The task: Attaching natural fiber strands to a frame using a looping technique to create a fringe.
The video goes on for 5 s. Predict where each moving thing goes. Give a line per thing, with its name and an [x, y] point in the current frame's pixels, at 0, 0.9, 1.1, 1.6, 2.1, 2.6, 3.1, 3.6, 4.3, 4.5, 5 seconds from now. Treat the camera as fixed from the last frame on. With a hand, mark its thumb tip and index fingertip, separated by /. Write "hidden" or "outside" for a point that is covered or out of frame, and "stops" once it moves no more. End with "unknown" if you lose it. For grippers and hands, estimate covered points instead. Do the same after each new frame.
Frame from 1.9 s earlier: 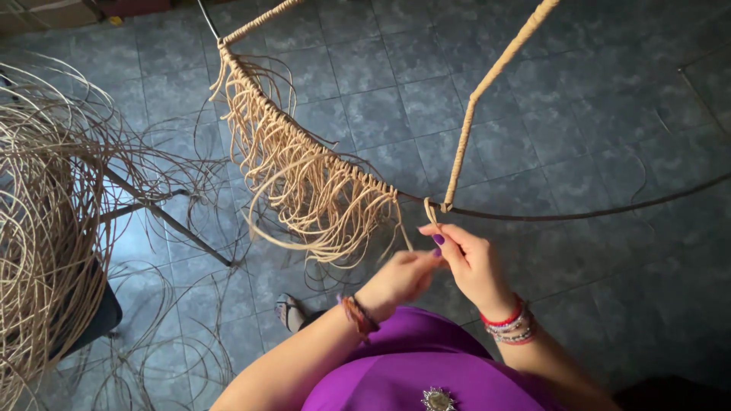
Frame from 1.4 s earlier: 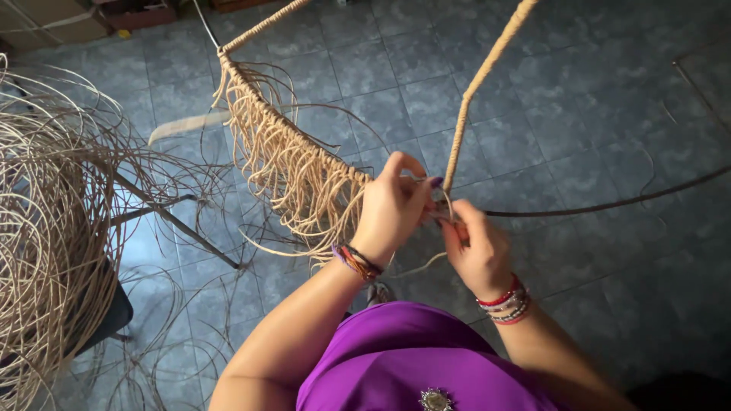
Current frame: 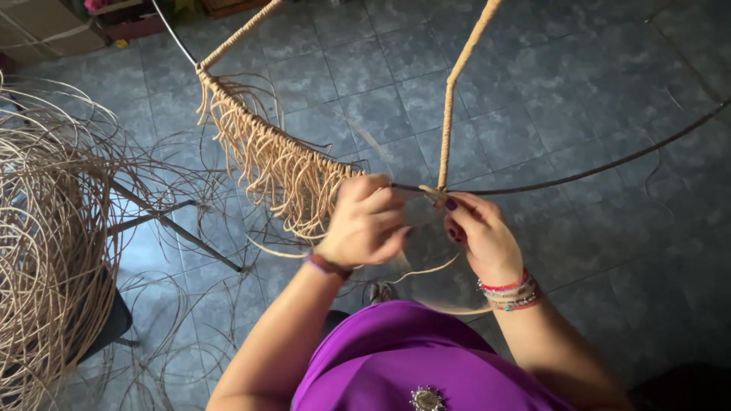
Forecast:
tan fiber strand: [432, 196] [428, 193] [429, 196] [435, 186] [433, 189] [412, 226] [410, 230] [425, 231] [401, 219] [396, 221] [368, 207]
left hand: [413, 230]/[396, 226] [307, 175]/[299, 169] [417, 188]/[415, 181] [378, 181]/[388, 171] [328, 189]/[348, 172] [398, 188]/[424, 204] [367, 123]/[374, 162] [384, 113]/[393, 148] [370, 232]/[370, 263] [359, 233]/[366, 263] [366, 241]/[368, 254]
right hand: [449, 200]/[439, 200] [438, 208]/[427, 204] [435, 205]/[425, 205] [447, 196]/[434, 199] [445, 201]/[435, 201] [427, 216]/[416, 208] [427, 235]/[426, 231] [440, 245]/[438, 239] [421, 218]/[411, 203] [411, 215]/[412, 212] [414, 206]/[384, 188]

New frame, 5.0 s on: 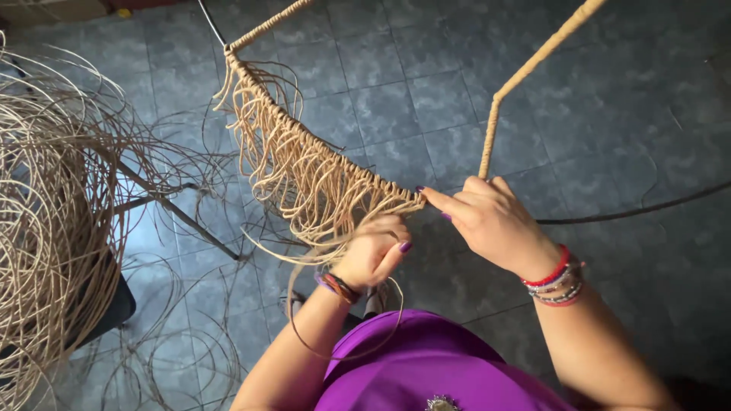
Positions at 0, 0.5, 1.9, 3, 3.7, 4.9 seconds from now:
tan fiber strand: hidden hidden hidden outside outside [152, 376]
left hand: [406, 243]/[403, 256] [375, 245]/[402, 217] outside outside outside [69, 276]/[111, 287]
right hand: [452, 210]/[423, 189] [447, 208]/[438, 184] outside outside outside [232, 296]/[220, 299]

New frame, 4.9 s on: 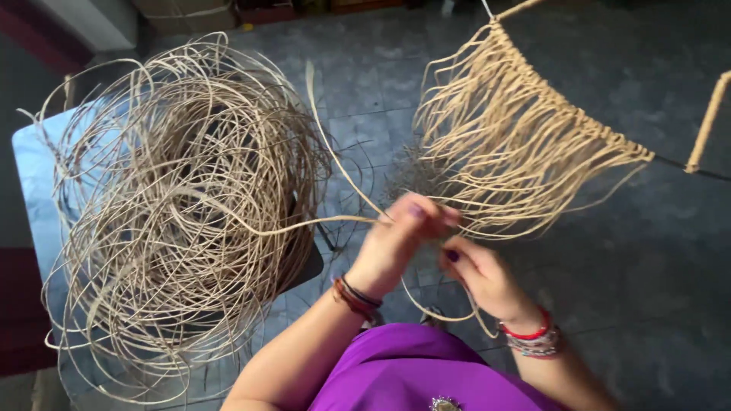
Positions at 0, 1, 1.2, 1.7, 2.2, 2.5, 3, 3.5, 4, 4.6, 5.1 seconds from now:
tan fiber strand: [423, 308] [509, 269] [530, 251] [531, 329] [559, 270] [560, 276] [538, 278] [679, 322] [661, 300] [640, 282] [619, 276]
left hand: [427, 206]/[443, 221] [514, 304]/[495, 317] [516, 309]/[487, 293] [547, 233]/[552, 249] [552, 217]/[578, 219] [556, 216]/[578, 230] [630, 360]/[675, 328] [561, 285]/[578, 236] [573, 287]/[559, 278] [590, 293]/[600, 238] [576, 293]/[578, 258]
right hand: [451, 258]/[437, 260] [530, 237]/[508, 234] [544, 239]/[520, 242] [558, 272]/[540, 290] [565, 289]/[541, 311] [563, 299]/[547, 329] [606, 357]/[588, 352] outside/[717, 359] [711, 325]/[697, 327] [673, 295]/[664, 299] [661, 288]/[651, 293]

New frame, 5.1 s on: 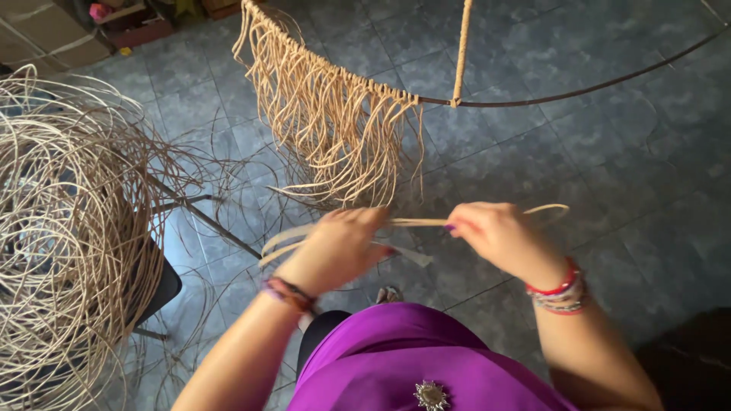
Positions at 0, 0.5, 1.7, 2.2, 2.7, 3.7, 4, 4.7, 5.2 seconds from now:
tan fiber strand: [423, 223] [416, 215] [419, 196] [441, 63] [423, 105] [440, 135] [432, 130] [433, 110] [436, 106]
left hand: [388, 250]/[387, 214] [375, 218]/[382, 213] [350, 209]/[365, 205] [429, 172]/[446, 138] [447, 156]/[422, 112] [436, 113]/[434, 116] [431, 109]/[423, 86] [429, 125]/[437, 117] [332, 101]/[327, 113]
right hand: [457, 226]/[451, 232] [459, 224]/[465, 239] [466, 197]/[449, 194] [488, 81]/[481, 63] [443, 100]/[448, 109] [438, 150]/[450, 159] [442, 134]/[437, 124] [445, 141]/[439, 144] [444, 125]/[435, 131]

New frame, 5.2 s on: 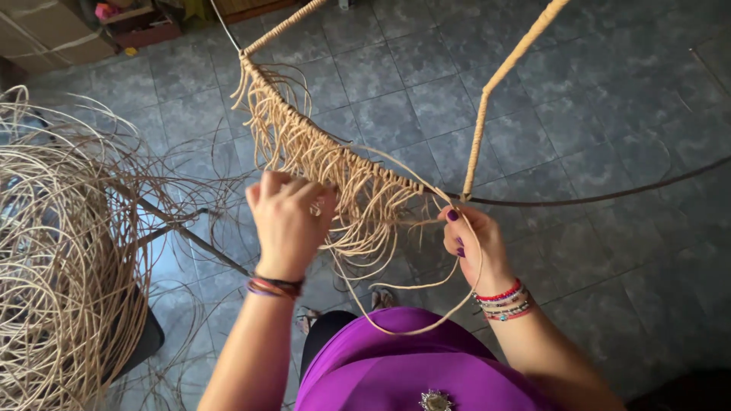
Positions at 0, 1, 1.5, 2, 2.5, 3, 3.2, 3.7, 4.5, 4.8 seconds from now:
tan fiber strand: [443, 200] [458, 216] [448, 210] [450, 210] [437, 232] [437, 233] [438, 232] [435, 232] [409, 221] [397, 219]
left hand: [331, 191]/[325, 203] [377, 197]/[391, 188] [418, 207]/[428, 186] [394, 226]/[408, 198] [434, 162]/[429, 200] [414, 125]/[408, 156] [411, 120]/[408, 152] [412, 251]/[427, 280] [408, 254]/[403, 267] [376, 269]/[414, 264]
right hand: [450, 212]/[440, 216] [453, 219]/[443, 219] [456, 222]/[444, 221] [456, 225]/[443, 224] [458, 237]/[455, 229] [451, 256]/[449, 243] [451, 254]/[432, 252] [435, 282]/[428, 267] [429, 218]/[443, 219] [428, 205]/[442, 204]

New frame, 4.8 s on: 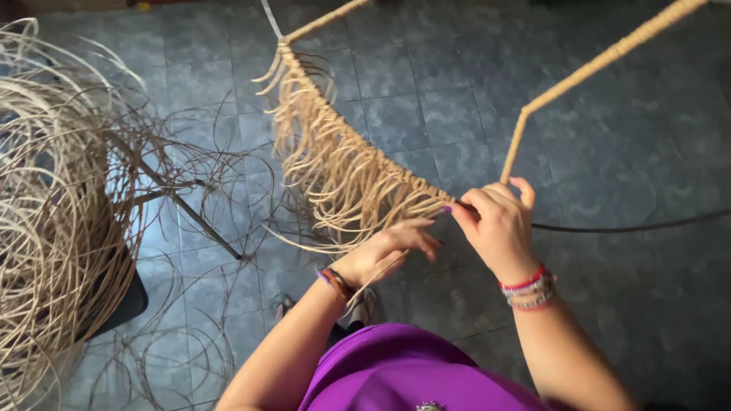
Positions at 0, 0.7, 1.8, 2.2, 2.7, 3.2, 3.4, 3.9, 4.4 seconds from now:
tan fiber strand: hidden hidden outside outside [78, 311] [100, 311] [124, 301] [247, 358] [337, 335]
left hand: [399, 257]/[432, 260] [62, 328]/[69, 310] outside/[40, 184] outside outside outside [102, 298]/[119, 338] [234, 336]/[234, 375] [369, 378]/[340, 408]
right hand: [450, 206]/[464, 207] [116, 325]/[87, 303] outside/[6, 209] [6, 182]/[12, 183] [96, 266]/[114, 273] [186, 323]/[191, 339] [191, 342]/[178, 341] [282, 359]/[274, 368] [342, 319]/[333, 306]

